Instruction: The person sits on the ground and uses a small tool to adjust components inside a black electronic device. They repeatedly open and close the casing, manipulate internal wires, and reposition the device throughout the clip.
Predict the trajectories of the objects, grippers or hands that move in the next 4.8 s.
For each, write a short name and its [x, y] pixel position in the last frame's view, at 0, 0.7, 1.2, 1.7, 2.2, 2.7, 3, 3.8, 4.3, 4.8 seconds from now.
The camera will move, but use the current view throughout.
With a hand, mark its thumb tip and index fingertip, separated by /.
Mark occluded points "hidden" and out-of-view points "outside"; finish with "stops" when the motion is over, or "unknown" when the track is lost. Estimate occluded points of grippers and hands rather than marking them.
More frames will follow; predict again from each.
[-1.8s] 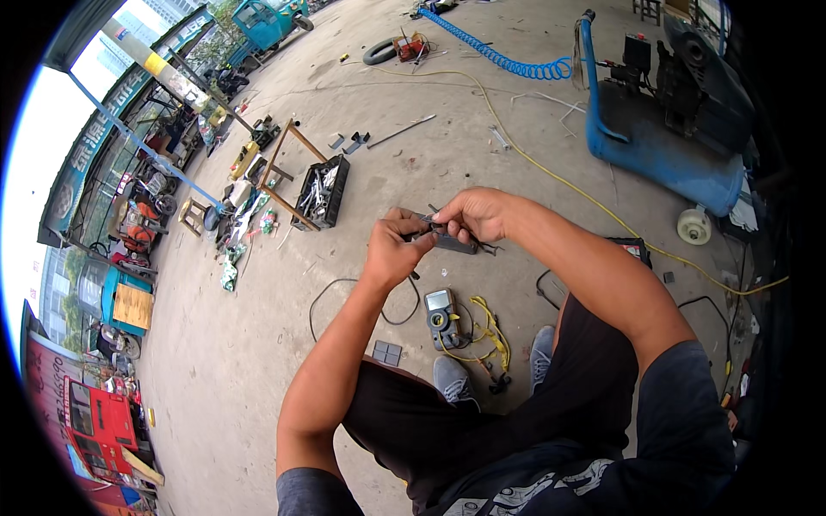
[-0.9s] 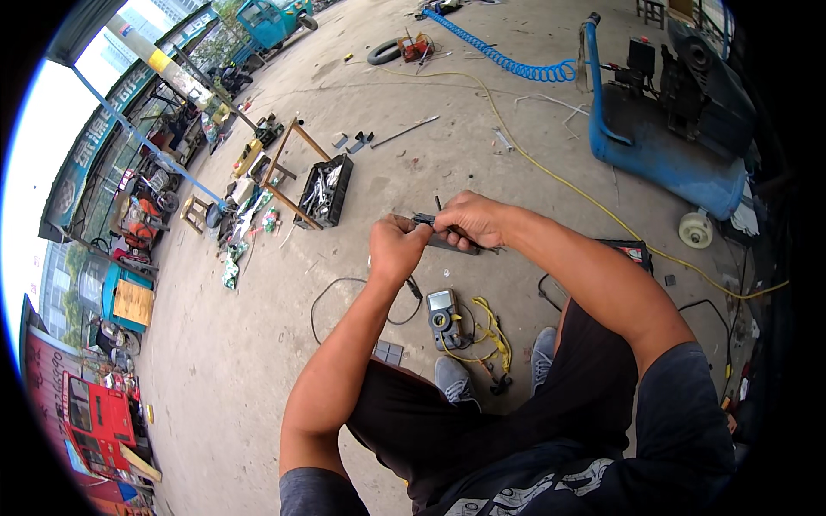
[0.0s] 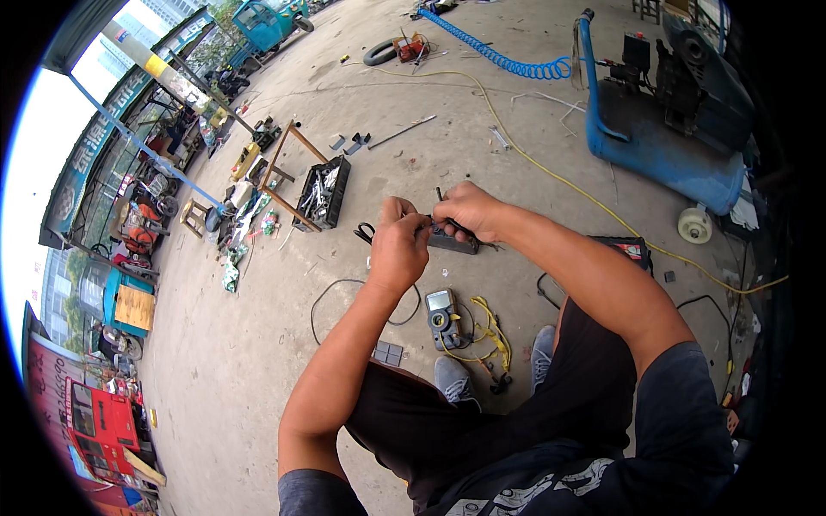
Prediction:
left hand: [428, 234]/[427, 225] [429, 240]/[426, 237] [426, 241]/[424, 221] [422, 221]/[418, 222] [418, 223]/[413, 236] [419, 230]/[412, 220] [420, 232]/[419, 221] [422, 236]/[421, 225] [436, 243]/[432, 238] [428, 232]/[421, 229]

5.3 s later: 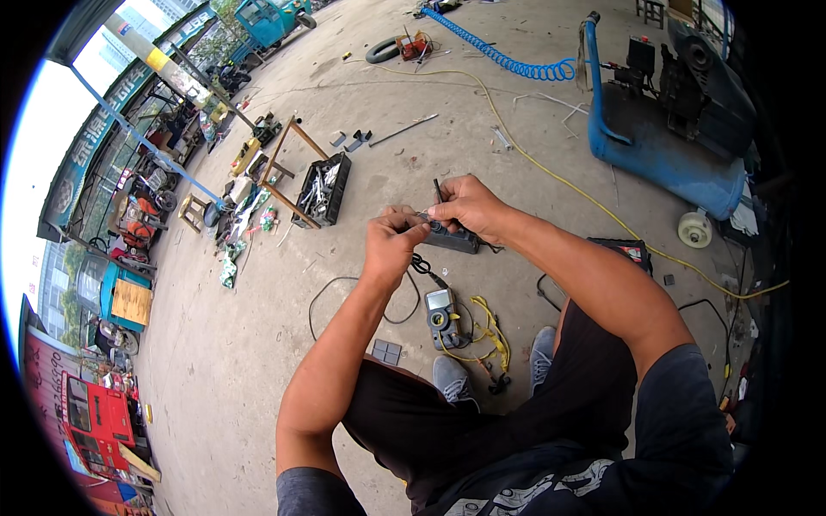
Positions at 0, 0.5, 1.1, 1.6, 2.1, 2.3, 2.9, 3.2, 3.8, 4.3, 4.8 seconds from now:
black power cord with plug: [426, 217] [427, 215] [427, 215] [416, 210] [423, 207] [414, 214] [415, 216] [409, 216] [406, 263] [409, 260] [405, 271]
roll of black electrical tape: [438, 319] [438, 319] [438, 319] [438, 319] hidden hidden hidden [431, 306] [437, 193] [436, 188] [436, 201]
left hand: [427, 229]/[426, 229] [422, 223]/[425, 227] [423, 223]/[421, 228] [409, 211]/[412, 223] [417, 208]/[415, 223] [408, 216]/[408, 229] [409, 218]/[407, 225] [402, 220]/[399, 228] [409, 208]/[408, 213] [412, 202]/[417, 211] [419, 210]/[420, 219]
right hand: [429, 211]/[435, 211] [432, 203]/[435, 206] [428, 201]/[433, 205] [437, 242]/[453, 251] [453, 339]/[450, 334] [455, 349]/[449, 342] [446, 334]/[446, 326] [441, 316]/[439, 303] [459, 204]/[442, 177] [459, 195]/[438, 173] [460, 202]/[439, 192]

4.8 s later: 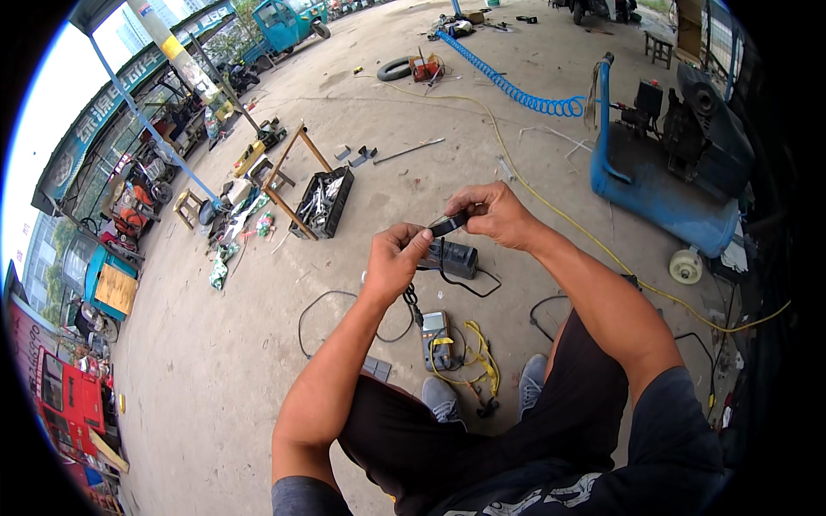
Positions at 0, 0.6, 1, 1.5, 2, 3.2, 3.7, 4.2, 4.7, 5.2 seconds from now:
black power cord with plug: [410, 290] [411, 294] [413, 288] [410, 292] [421, 289] [426, 280] [425, 277] [425, 274] [417, 275] [415, 275]
roll of black electrical tape: [448, 224] [443, 231] [443, 221] [441, 229] [455, 239] [488, 232] [513, 223] [510, 227] [516, 220] [523, 218]
left hand: [431, 232]/[430, 241] [422, 238]/[421, 245] [418, 233]/[421, 238] [420, 233]/[421, 240] [434, 240]/[434, 249] [431, 241]/[431, 251] [425, 243]/[427, 250] [420, 238]/[423, 245] [413, 234]/[413, 241] [411, 233]/[412, 241]
right hand: [470, 228]/[451, 216] [464, 233]/[444, 221] [466, 230]/[448, 215] [463, 235]/[444, 220] [442, 248]/[443, 234] [476, 223]/[462, 230] [504, 215]/[478, 220] [503, 225]/[488, 232] [506, 218]/[499, 225] [512, 213]/[504, 222]

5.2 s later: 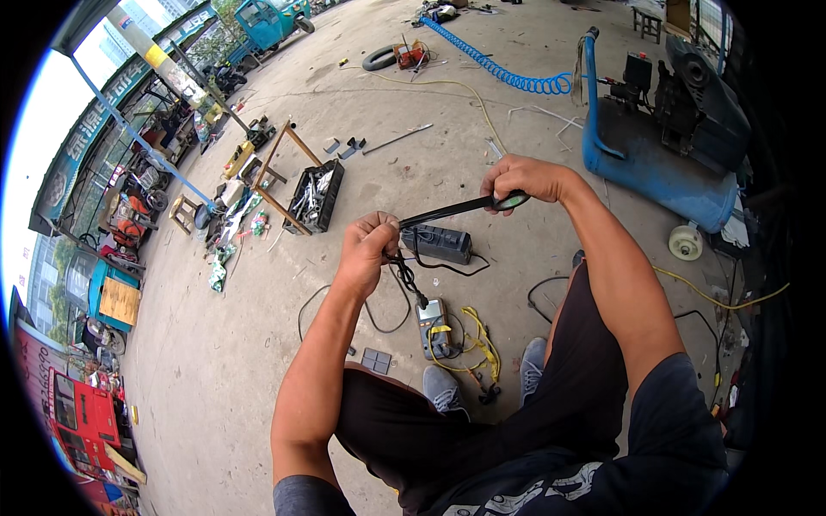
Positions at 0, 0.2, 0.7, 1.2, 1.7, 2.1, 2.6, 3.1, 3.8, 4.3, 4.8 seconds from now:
black power cord with plug: [401, 266] [400, 266] [400, 266] [405, 272] [422, 275] [455, 267] [450, 278] [448, 278] [444, 274] [434, 268] [410, 267]
roll of black electrical tape: [510, 200] [510, 200] [513, 203] [517, 192] [502, 215] [484, 238] [479, 239] [480, 240] [478, 238] [460, 236] [494, 225]
strip of black tape: [443, 212] [441, 210] [445, 211] [452, 208] [443, 254] [465, 250] [462, 251] [462, 252] [457, 250] [443, 245] [418, 229]
left hand: [395, 223]/[397, 231] [393, 222]/[395, 230] [396, 223]/[397, 230] [413, 228]/[413, 241] [443, 241]/[441, 247] [463, 245]/[463, 241] [460, 237]/[458, 229] [463, 238]/[460, 250] [458, 241]/[453, 245] [440, 228]/[437, 236] [414, 213]/[413, 232]
right hand: [498, 196]/[490, 206] [498, 194]/[489, 204] [502, 197]/[493, 205] [502, 179]/[495, 190] [494, 211]/[498, 216] [475, 238]/[475, 243] [467, 240]/[464, 245] [467, 242]/[466, 245] [463, 239]/[464, 244] [442, 228]/[448, 235] [478, 208]/[484, 219]

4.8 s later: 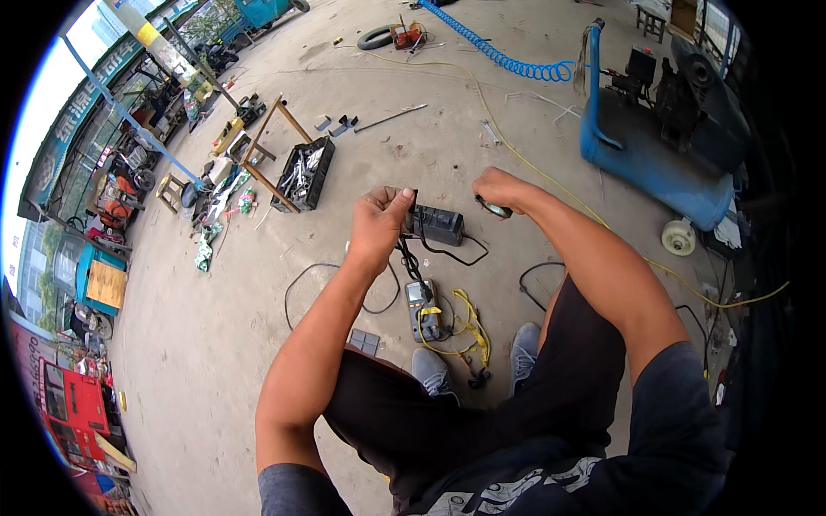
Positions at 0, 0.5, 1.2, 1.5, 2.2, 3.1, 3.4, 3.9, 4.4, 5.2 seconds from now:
black power cord with plug: [407, 245] [387, 233] [387, 236] [392, 236] [410, 234] [404, 237] stops
roll of black electrical tape: [493, 206] [481, 299] [443, 318] [426, 325] [431, 331] stops
strip of black tape: [416, 206] [388, 196] [389, 193] [397, 193] [420, 193] [413, 188] stops
left hand: [413, 190]/[411, 209] [382, 180]/[387, 201] [381, 179]/[386, 205] [390, 175]/[394, 204] [413, 176]/[411, 207] [402, 173]/[403, 200] [404, 175]/[405, 203] [399, 176]/[401, 204] [396, 176]/[400, 213] [396, 173]/[401, 212]
right hand: [476, 189]/[482, 200] [456, 319]/[460, 314] [421, 328]/[421, 321] [435, 333]/[437, 323] [422, 219]/[428, 211] [422, 216]/[420, 207] [419, 219]/[421, 222] [413, 227]/[417, 235] [414, 225]/[417, 239] [410, 221]/[421, 243]

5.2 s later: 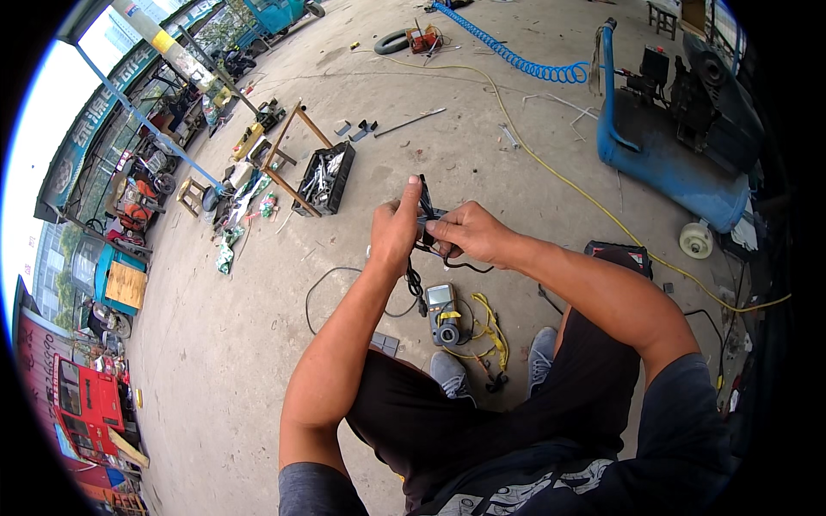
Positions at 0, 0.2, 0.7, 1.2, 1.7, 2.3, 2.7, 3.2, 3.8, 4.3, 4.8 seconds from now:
left hand: [413, 179]/[418, 217] [413, 179]/[418, 218] [418, 179]/[424, 215] [426, 185]/[424, 223] [403, 184]/[422, 220] [396, 182]/[424, 223] [403, 181]/[425, 226] [394, 179]/[421, 224] [397, 181]/[429, 226] [380, 179]/[421, 222] [389, 180]/[421, 222]
right hand: [427, 226]/[438, 247] [426, 226]/[438, 247] [429, 222]/[438, 243] [431, 247]/[437, 251] [438, 238]/[441, 242] [439, 237]/[443, 243] [437, 241]/[442, 245] [440, 242]/[441, 242] [445, 234]/[447, 238] [444, 239]/[440, 231] [440, 231]/[442, 236]

